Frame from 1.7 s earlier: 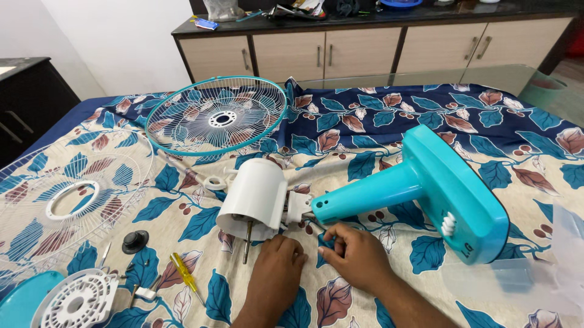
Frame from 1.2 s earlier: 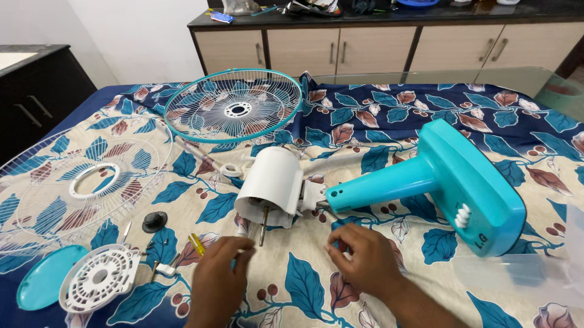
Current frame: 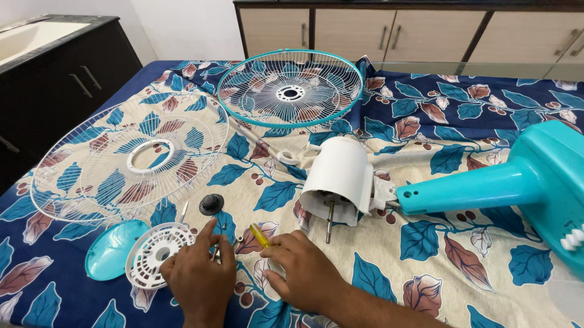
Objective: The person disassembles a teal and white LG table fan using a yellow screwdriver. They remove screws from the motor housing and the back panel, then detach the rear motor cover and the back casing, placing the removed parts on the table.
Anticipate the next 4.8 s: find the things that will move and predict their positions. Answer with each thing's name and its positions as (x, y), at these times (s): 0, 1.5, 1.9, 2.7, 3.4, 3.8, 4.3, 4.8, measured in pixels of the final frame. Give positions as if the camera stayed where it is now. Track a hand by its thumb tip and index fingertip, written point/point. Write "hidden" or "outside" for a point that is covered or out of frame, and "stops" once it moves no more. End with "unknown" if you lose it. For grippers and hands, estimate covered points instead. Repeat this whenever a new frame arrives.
yellow screwdriver: (262, 239) (459, 213) (462, 205) (432, 205) (418, 207) (422, 228) outside outside
teal and white table fan body: (474, 188) (472, 188) (489, 180) (493, 182) (489, 187) (489, 188) (489, 191) (498, 204)
left hand: (223, 240)/(214, 223) (303, 192)/(274, 178) (348, 226)/(299, 180) (333, 234)/(303, 177) (329, 232)/(307, 178) (329, 229)/(304, 183) (327, 223)/(295, 185) (333, 222)/(293, 190)
right hand: (268, 278)/(266, 254) (434, 205)/(421, 201) (451, 199)/(434, 190) (435, 216)/(414, 229) (408, 217)/(397, 220) (406, 218)/(396, 212) outside (577, 269)/outside

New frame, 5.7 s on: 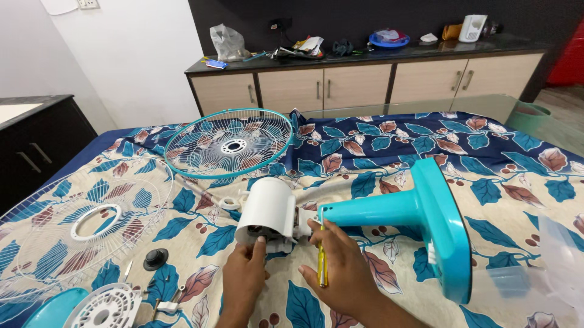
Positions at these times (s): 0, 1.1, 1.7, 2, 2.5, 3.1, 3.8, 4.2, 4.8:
yellow screwdriver: (322, 256) (456, 267) (454, 260) (457, 252) (454, 257) (450, 269) (293, 294) (286, 288) (359, 303)
teal and white table fan body: (376, 210) (394, 194) (396, 189) (393, 185) (383, 195) (343, 201) (349, 204) (349, 204) (336, 208)
left hand: (261, 241)/(260, 256) (312, 159)/(311, 175) (315, 170)/(308, 173) (367, 204)/(360, 183) (367, 233)/(355, 206) (289, 238)/(274, 219) (299, 301)/(292, 290) (290, 297)/(278, 281) (363, 326)/(349, 314)
right hand: (303, 272)/(313, 233) (438, 252)/(456, 247) (433, 249)/(455, 243) (433, 242)/(457, 234) (427, 249)/(457, 242) (418, 260)/(450, 245) outside/(300, 284) (395, 249)/(428, 231) (389, 266)/(386, 247)

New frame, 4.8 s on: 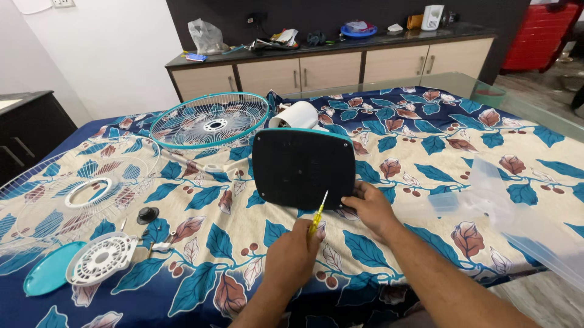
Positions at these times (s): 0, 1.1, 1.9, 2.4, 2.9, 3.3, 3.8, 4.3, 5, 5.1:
yellow screwdriver: (318, 219) (326, 226) (323, 220) (329, 172) (325, 162) (326, 163) (326, 163) (330, 161) (337, 177) (332, 179)
teal and white table fan body: (302, 155) (305, 157) (304, 153) (304, 148) stops
left hand: (320, 233)/(311, 230) (322, 234)/(316, 231) (317, 230)/(314, 230) (322, 178)/(326, 182) (318, 169)/(320, 170) (318, 170)/(320, 167) (321, 168)/(322, 167) (330, 167)/(325, 166) (326, 180)/(345, 179) (319, 182)/(338, 186)
right hand: (346, 198)/(344, 186) (347, 203)/(348, 187) (344, 203)/(349, 188) (356, 156)/(358, 136) (353, 146)/(345, 137) (353, 146)/(344, 138) (352, 146)/(344, 138) (350, 151)/(344, 140) (355, 152)/(350, 140) (360, 155)/(369, 144)

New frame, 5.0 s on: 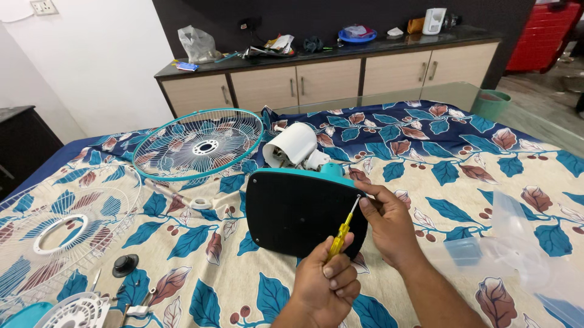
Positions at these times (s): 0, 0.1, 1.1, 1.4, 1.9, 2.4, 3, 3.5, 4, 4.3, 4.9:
yellow screwdriver: (342, 234) (336, 235) (253, 283) (254, 277) (253, 278) (253, 277) (249, 271) (252, 273) (254, 270) (252, 268) (247, 272)
left hand: (329, 237)/(351, 237) (321, 238)/(343, 245) (242, 241)/(249, 221) (248, 241)/(258, 223) (249, 239)/(258, 223) (248, 240)/(257, 222) (249, 243)/(259, 228) (252, 242)/(262, 227) (247, 246)/(253, 233) (254, 304)/(245, 276) (254, 293)/(238, 289)
right hand: (360, 200)/(355, 186) (368, 207)/(377, 193) (254, 275)/(247, 278) (254, 272)/(249, 275) (252, 271)/(247, 277) (252, 271)/(247, 276) (252, 271)/(240, 272) (251, 270)/(247, 278) (253, 264)/(243, 275) (251, 266)/(245, 274) (248, 266)/(239, 279)

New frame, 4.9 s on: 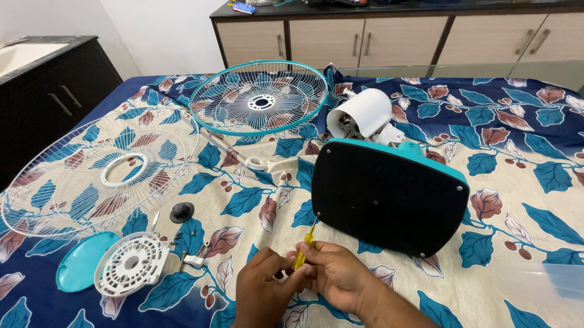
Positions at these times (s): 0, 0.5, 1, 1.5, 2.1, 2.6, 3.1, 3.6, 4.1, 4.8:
yellow screwdriver: (304, 248) (304, 244) (308, 240) (298, 237) (295, 232) (292, 233) (294, 243) (326, 242) (323, 251) (318, 248)
left hand: (309, 272)/(292, 263) (302, 266)/(290, 264) (304, 268)/(299, 253) (288, 259)/(282, 250) (284, 247)/(277, 244) (282, 241)/(277, 233) (287, 247)/(277, 240) (311, 273)/(313, 259) (290, 205)/(295, 194) (313, 215)/(323, 200)
right hand: (305, 241)/(294, 252) (314, 236)/(300, 244) (311, 234)/(301, 246) (370, 229)/(395, 223) (408, 211)/(428, 199) (406, 212)/(425, 196) (424, 212)/(479, 199) (317, 246)/(304, 247) (322, 249)/(311, 256) (322, 246)/(307, 252)

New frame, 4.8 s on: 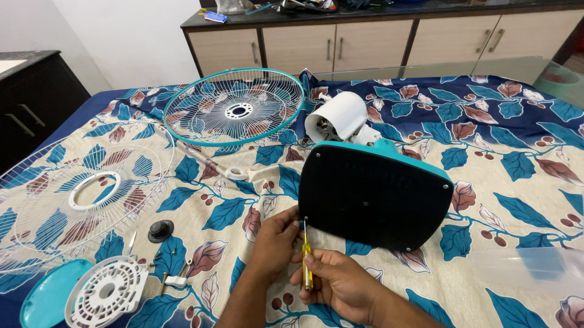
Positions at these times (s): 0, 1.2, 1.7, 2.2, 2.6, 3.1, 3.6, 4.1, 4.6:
yellow screwdriver: (307, 257) (303, 254) (308, 257) (309, 253) (318, 258) (330, 254) stops
small silver screw: (306, 218) (306, 218) (306, 218) (306, 218) (306, 218) (308, 222) (308, 222) (308, 222) (275, 231)
left hand: (299, 223)/(308, 207) (298, 225)/(307, 209) (300, 225)/(309, 211) (303, 225)/(310, 212) (307, 225)/(306, 212) (311, 226)/(306, 220) (309, 222)/(298, 226) (312, 227)/(297, 221) (304, 223)/(296, 230)
right hand: (310, 254)/(295, 262) (312, 254)/(297, 254) (310, 254)/(299, 255) (312, 252)/(300, 247) (316, 245)/(307, 252) (320, 242)/(318, 249) (315, 246)/(315, 253) stops

